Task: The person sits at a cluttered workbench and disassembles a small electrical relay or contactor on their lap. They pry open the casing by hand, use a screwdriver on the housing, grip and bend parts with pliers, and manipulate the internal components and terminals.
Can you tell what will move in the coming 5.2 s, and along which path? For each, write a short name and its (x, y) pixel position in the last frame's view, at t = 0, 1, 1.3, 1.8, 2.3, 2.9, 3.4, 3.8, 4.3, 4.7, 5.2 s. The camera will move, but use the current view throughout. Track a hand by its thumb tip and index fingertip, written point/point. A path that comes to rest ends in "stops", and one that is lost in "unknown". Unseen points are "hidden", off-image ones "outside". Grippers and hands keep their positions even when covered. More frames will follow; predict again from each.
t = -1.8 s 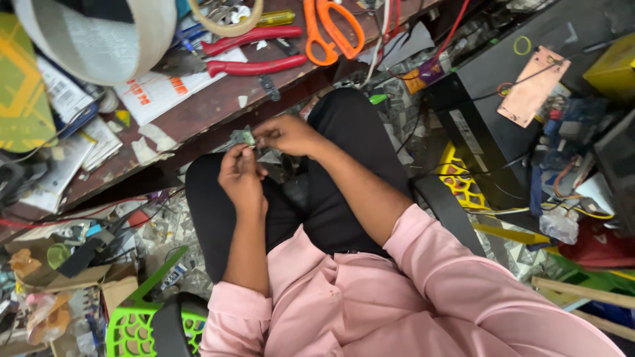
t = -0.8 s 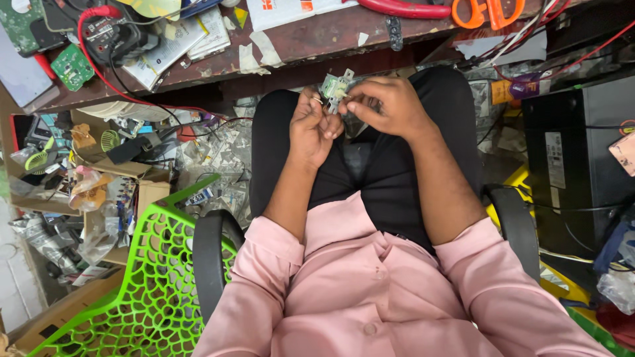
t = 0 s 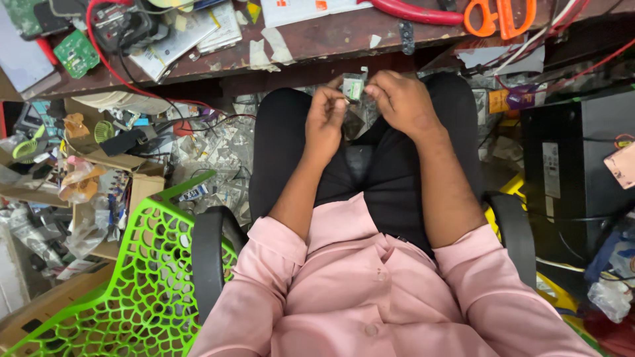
small metal relay body: (352, 88) (354, 103) (356, 103) (355, 125) (348, 114) (352, 115) (357, 103) (356, 119) (356, 131) (355, 135) (350, 132)
yellow-handled screwdriver: outside outside outside outside outside outside (475, 25) (507, 110) (409, 178) (401, 180) (376, 179)
black plastic relay cover: hidden hidden hidden hidden hidden (353, 123) (369, 129) (362, 143) (361, 158) (362, 163) (357, 159)
tiny white and yellow relay piece: hidden (354, 85) (357, 82) (320, 30) stops
left hand: (347, 92)/(347, 92) (352, 88)/(354, 85) (360, 84)/(361, 79) (359, 102)/(370, 99) (352, 114)/(361, 96) (350, 104)/(366, 84) (348, 117)/(350, 56) (287, 148)/(349, 66) (271, 176)/(346, 75) (272, 186)/(338, 79) (368, 181)/(342, 98)
right hand: (359, 82)/(366, 83) (344, 87)/(344, 71) (352, 81)/(353, 74) (328, 36)/(327, 27) (437, 19)/(451, 0) outside unknown

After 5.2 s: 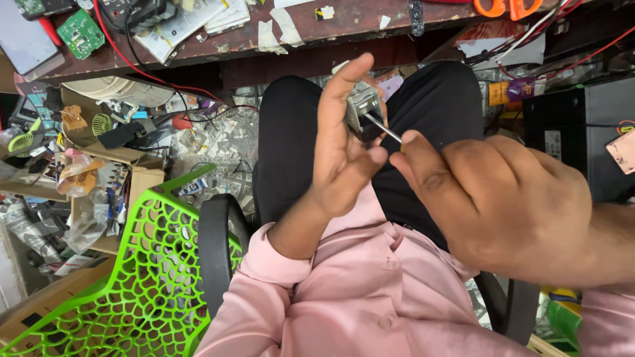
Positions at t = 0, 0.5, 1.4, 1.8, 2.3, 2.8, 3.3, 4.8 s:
small metal relay body: (363, 102) (357, 106) (405, 121) (403, 120) (416, 119) (437, 122) (334, 11) (365, 116)
yellow-handled screwdriver: (395, 137) (400, 144) (441, 199) (460, 215) (557, 124) (558, 92) (548, 87) (448, 166)
black plastic relay cover: (370, 130) (365, 138) (409, 154) (441, 172) (509, 112) (530, 82) (497, 80) (417, 161)
left hand: (381, 150)/(355, 69) (390, 153)/(358, 86) (430, 175)/(407, 98) (400, 147)/(410, 85) (410, 140)/(416, 74) (436, 150)/(432, 97) (343, 23)/outside (384, 162)/(355, 87)
right hand: (406, 167)/(414, 132) (430, 180)/(432, 147) (413, 163)/(435, 149) (429, 180)/(460, 152) (546, 121)/(498, 105) (563, 84)/(509, 87) (526, 94)/(496, 77) (412, 176)/(417, 141)

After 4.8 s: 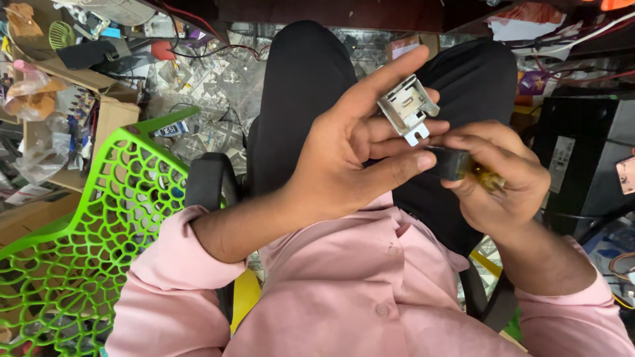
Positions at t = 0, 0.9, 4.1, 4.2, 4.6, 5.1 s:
small metal relay body: (409, 106) (425, 127) (369, 33) (369, 32) (371, 28) (343, 34)
yellow-handled screwdriver: (484, 177) (475, 236) hidden hidden hidden hidden
black plastic relay cover: (446, 163) (444, 193) outside stops
red-handled pliers: hidden hidden outside outside outside (425, 149)
left hand: (419, 162)/(405, 68) (428, 183)/(430, 95) (359, 41)/(365, 15) (360, 40)/(365, 12) (365, 47)/(369, 5) (314, 57)/(345, 18)
right hand: (437, 177)/(451, 140) (430, 212)/(451, 178) outside unknown

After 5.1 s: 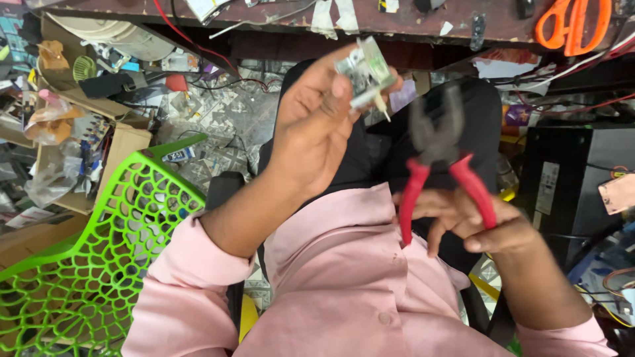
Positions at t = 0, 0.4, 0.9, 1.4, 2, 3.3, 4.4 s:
small metal relay body: (365, 71) (378, 70) (389, 86) (388, 86) (389, 94) (387, 118) (400, 110)
red-handled pliers: (439, 159) (424, 160) (419, 164) (416, 162) (417, 166) (412, 194) (426, 184)
left hand: (343, 89)/(365, 59) (366, 90)/(362, 55) (383, 113)/(371, 69) (384, 113)/(372, 69) (384, 116)/(378, 68) (344, 101)/(405, 112) (362, 93)/(409, 99)
right hand: (478, 245)/(424, 174) (429, 227)/(429, 208) (419, 219)/(433, 212) (418, 213)/(431, 204) (415, 213)/(424, 203) (430, 264)/(407, 230) (465, 255)/(461, 236)

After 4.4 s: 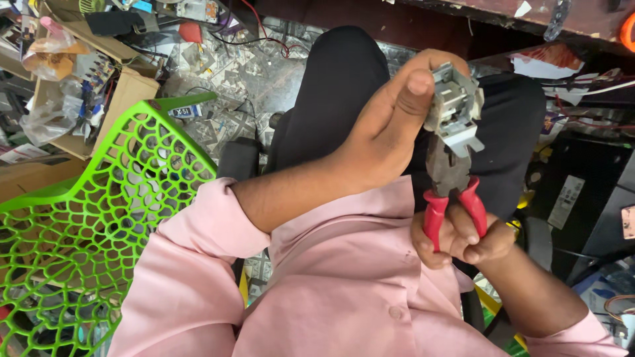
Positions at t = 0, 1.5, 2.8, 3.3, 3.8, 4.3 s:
small metal relay body: (454, 107) (460, 108) (448, 98) (443, 92) (453, 98) (454, 100)
red-handled pliers: (449, 184) (465, 179) (366, 183) stops
left hand: (420, 82)/(463, 96) (458, 143)/(447, 89) (415, 89)/(459, 63) (415, 78)/(452, 60) (427, 88)/(461, 63) (434, 107)/(457, 72)
right hand: (477, 262)/(477, 243) (443, 201)/(457, 198) (414, 210)/(396, 194) stops

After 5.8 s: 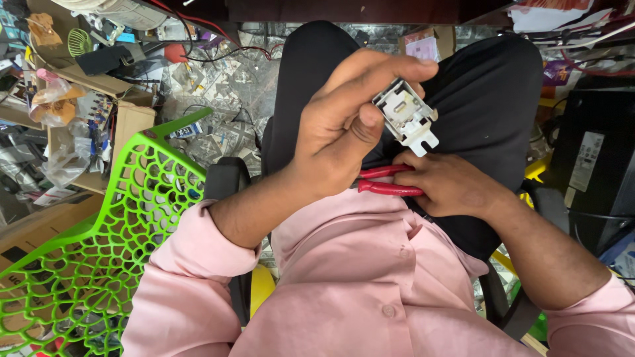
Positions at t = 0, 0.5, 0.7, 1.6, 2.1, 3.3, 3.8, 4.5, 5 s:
small metal relay body: (405, 112) (408, 112) (401, 108) (336, 10) (374, 41) (387, 74) (404, 93) (415, 132) (426, 114)
red-handled pliers: (359, 180) (359, 180) (358, 180) (411, 121) (419, 125) (425, 159) (446, 181) (461, 203) (472, 194)
left hand: (372, 115)/(416, 75) (378, 118)/(414, 77) (367, 112)/(408, 73) (309, 28)/outside (358, 50)/(361, 23) (353, 79)/(392, 44) (366, 95)/(417, 61) (380, 117)/(446, 104) (391, 101)/(445, 78)
right hand: (418, 201)/(389, 183) (419, 202)/(386, 184) (417, 201)/(391, 184) (426, 172)/(434, 156) (445, 189)/(453, 176) (460, 217)/(458, 201) (480, 221)/(474, 215) (468, 216)/(474, 238) (468, 196)/(482, 227)

